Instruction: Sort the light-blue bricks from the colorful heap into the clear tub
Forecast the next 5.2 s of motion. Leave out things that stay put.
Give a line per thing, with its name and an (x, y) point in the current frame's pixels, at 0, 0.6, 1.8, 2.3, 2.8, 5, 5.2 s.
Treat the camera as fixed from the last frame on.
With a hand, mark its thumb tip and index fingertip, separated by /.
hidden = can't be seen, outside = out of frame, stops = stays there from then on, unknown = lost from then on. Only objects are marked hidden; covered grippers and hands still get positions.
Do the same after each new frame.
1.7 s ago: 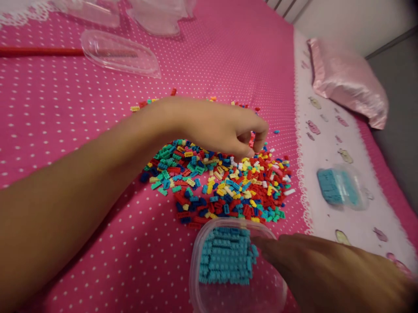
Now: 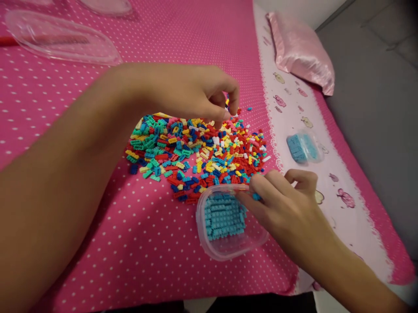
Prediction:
clear tub with rows of light-blue bricks: (233, 222) (231, 222) (232, 222) (231, 220) (231, 221) (230, 207) (230, 207)
right hand: (254, 189)/(243, 196) (255, 188)/(245, 201) (245, 193)/(240, 199) (245, 188)/(237, 195) (244, 189)/(238, 194) (294, 112)/(273, 116) (299, 106)/(284, 96)

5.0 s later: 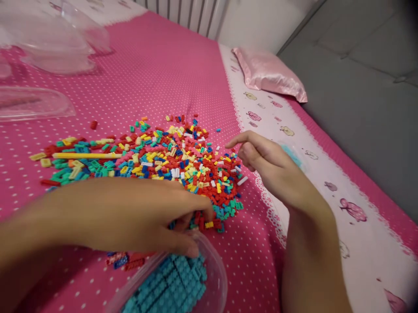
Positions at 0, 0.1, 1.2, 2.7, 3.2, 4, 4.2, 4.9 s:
right hand: (243, 141)/(229, 146) (249, 134)/(235, 124) (222, 207)/(215, 217) (199, 188)/(196, 184) (241, 152)/(238, 143) (233, 154)/(226, 153) (235, 147)/(232, 147) (219, 128)/(220, 128)

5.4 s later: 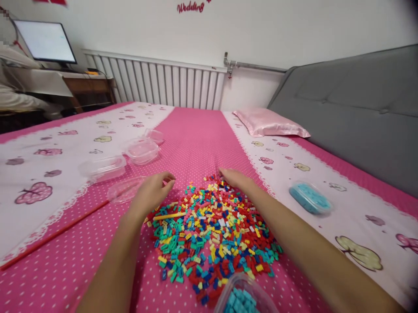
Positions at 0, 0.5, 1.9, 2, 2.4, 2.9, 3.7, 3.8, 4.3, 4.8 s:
handful of light-blue bricks: hidden (234, 173) (268, 201) (268, 201) (269, 201) (269, 201) (268, 201) (267, 201) (265, 204) (262, 207)
left hand: (174, 180)/(175, 181) (178, 183)/(180, 183) (201, 201)/(201, 205) (200, 201)/(203, 203) (196, 200)/(199, 198) (198, 201)/(199, 201) (213, 203)/(210, 205) (211, 202)/(208, 203) (208, 201)/(206, 204) (211, 193)/(211, 190)
right hand: (218, 179)/(219, 176) (229, 173)/(228, 173) (263, 195)/(268, 193) (264, 194)/(269, 194) (265, 192)/(271, 194) (265, 192)/(270, 193) (265, 192)/(267, 191) (265, 192)/(266, 191) (261, 194)/(263, 193) (259, 195)/(257, 192)

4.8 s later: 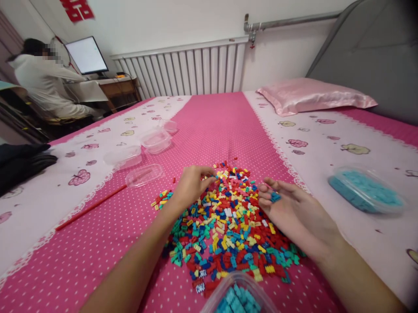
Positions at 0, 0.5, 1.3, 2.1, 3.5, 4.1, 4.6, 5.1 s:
handful of light-blue bricks: (275, 197) (252, 214) (271, 219) (270, 219) (271, 215) (294, 210) (298, 208) (305, 222)
left hand: (216, 179)/(217, 177) (256, 216)/(256, 212) (196, 220)/(195, 213) (189, 201)/(196, 201) (197, 209)/(203, 208) unknown
right hand: (273, 184)/(268, 180) (253, 194)/(249, 189) (250, 203)/(253, 202) (252, 203)/(252, 202) (257, 200)/(257, 198) (275, 197)/(282, 196) (278, 196)/(287, 193) (273, 187)/(278, 203)

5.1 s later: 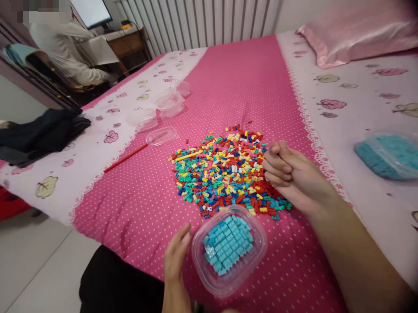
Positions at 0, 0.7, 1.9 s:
clear tub with rows of light-blue bricks: (229, 249) (262, 232) (255, 233)
handful of light-blue bricks: (296, 171) (296, 190) hidden
left hand: (230, 301)/(186, 238) (220, 250)/(211, 199) (238, 129)/(239, 144)
right hand: (274, 141)/(275, 154) (283, 197)/(279, 210) (253, 227)/(230, 234)

